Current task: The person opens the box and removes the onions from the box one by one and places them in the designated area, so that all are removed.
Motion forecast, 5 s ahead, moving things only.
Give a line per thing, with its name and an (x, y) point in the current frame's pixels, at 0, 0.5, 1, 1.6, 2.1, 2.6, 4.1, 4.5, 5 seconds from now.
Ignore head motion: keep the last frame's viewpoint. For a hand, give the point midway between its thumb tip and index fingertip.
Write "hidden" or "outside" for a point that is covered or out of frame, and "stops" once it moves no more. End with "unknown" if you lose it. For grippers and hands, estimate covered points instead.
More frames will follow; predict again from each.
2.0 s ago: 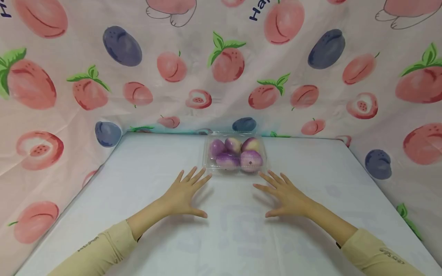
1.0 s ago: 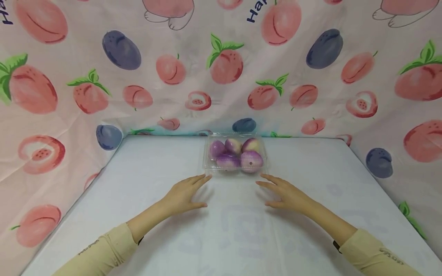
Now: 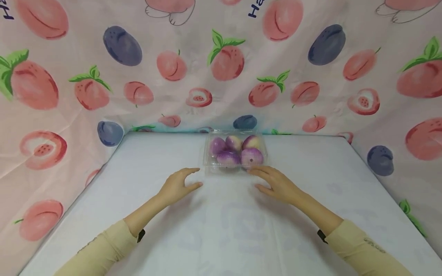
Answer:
left hand: (202, 176) (201, 168) (202, 170) (202, 164) (204, 162) stops
right hand: (253, 179) (241, 172) (231, 167) (219, 163) (210, 160) (207, 162) (207, 158) (208, 162) (224, 162)

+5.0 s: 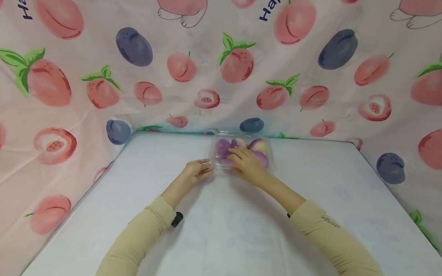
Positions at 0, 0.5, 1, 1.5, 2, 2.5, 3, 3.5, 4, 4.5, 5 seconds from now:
left hand: (211, 162) (210, 166) (221, 172) (235, 170) (246, 170) (245, 167) (245, 169) (243, 169) (245, 171) (246, 171) (238, 173)
right hand: (231, 164) (266, 163) (275, 168) (273, 168) (272, 168) (271, 167) (272, 167) (273, 166) (275, 155) (274, 150) (274, 147)

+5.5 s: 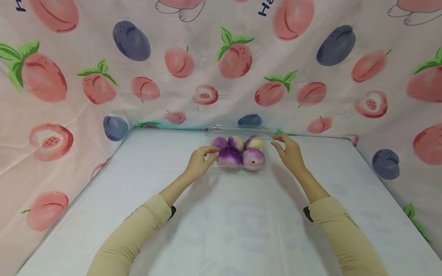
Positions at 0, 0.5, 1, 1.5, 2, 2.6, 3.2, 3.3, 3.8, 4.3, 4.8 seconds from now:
clear plastic clamshell box: (238, 150) (238, 149) (238, 149) (238, 150) (240, 154) (239, 157) (241, 163) (241, 164) (242, 166) stops
purple and white onion: (253, 159) (253, 159) (253, 159) (253, 159) (255, 167) (256, 172) (259, 180) (259, 181) stops
purple and white onion: (254, 143) (254, 143) (254, 143) (254, 143) (256, 151) (256, 154) (259, 160) stops
right hand: (273, 141) (274, 139) (275, 134) (276, 132) (279, 126) (272, 131) (274, 135) (273, 137) (270, 143) (268, 145) (271, 148)

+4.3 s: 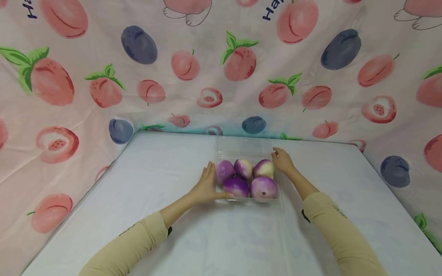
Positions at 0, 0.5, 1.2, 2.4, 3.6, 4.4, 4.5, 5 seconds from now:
purple and white onion: (264, 189) (264, 189) (264, 189) (263, 189) (264, 187) (267, 179) (268, 179) (276, 172)
right hand: (272, 150) (276, 152) (268, 176) (266, 182) (266, 183) (269, 176) (270, 175) (279, 171)

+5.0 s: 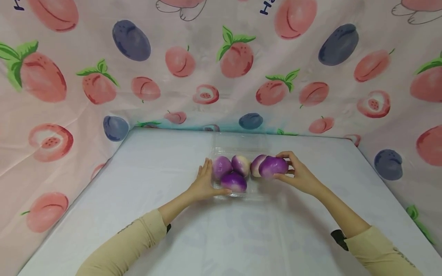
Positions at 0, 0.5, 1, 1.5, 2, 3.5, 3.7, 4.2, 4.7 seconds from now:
purple and white onion: (273, 168) (280, 165) (287, 163) (295, 161) (296, 159) (291, 157) stops
right hand: (276, 167) (282, 165) (288, 163) (296, 160) (298, 158) (293, 157) (293, 157) (291, 158) (290, 158)

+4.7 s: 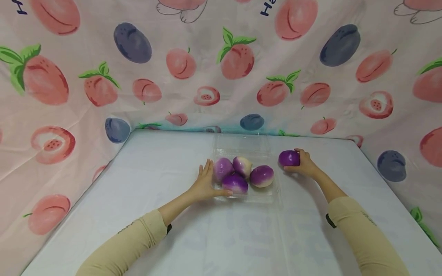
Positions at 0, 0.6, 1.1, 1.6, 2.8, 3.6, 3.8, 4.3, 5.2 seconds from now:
right hand: (291, 159) (292, 154) (283, 154) (266, 168) (261, 177) (263, 178) (263, 177) (263, 174) (268, 166)

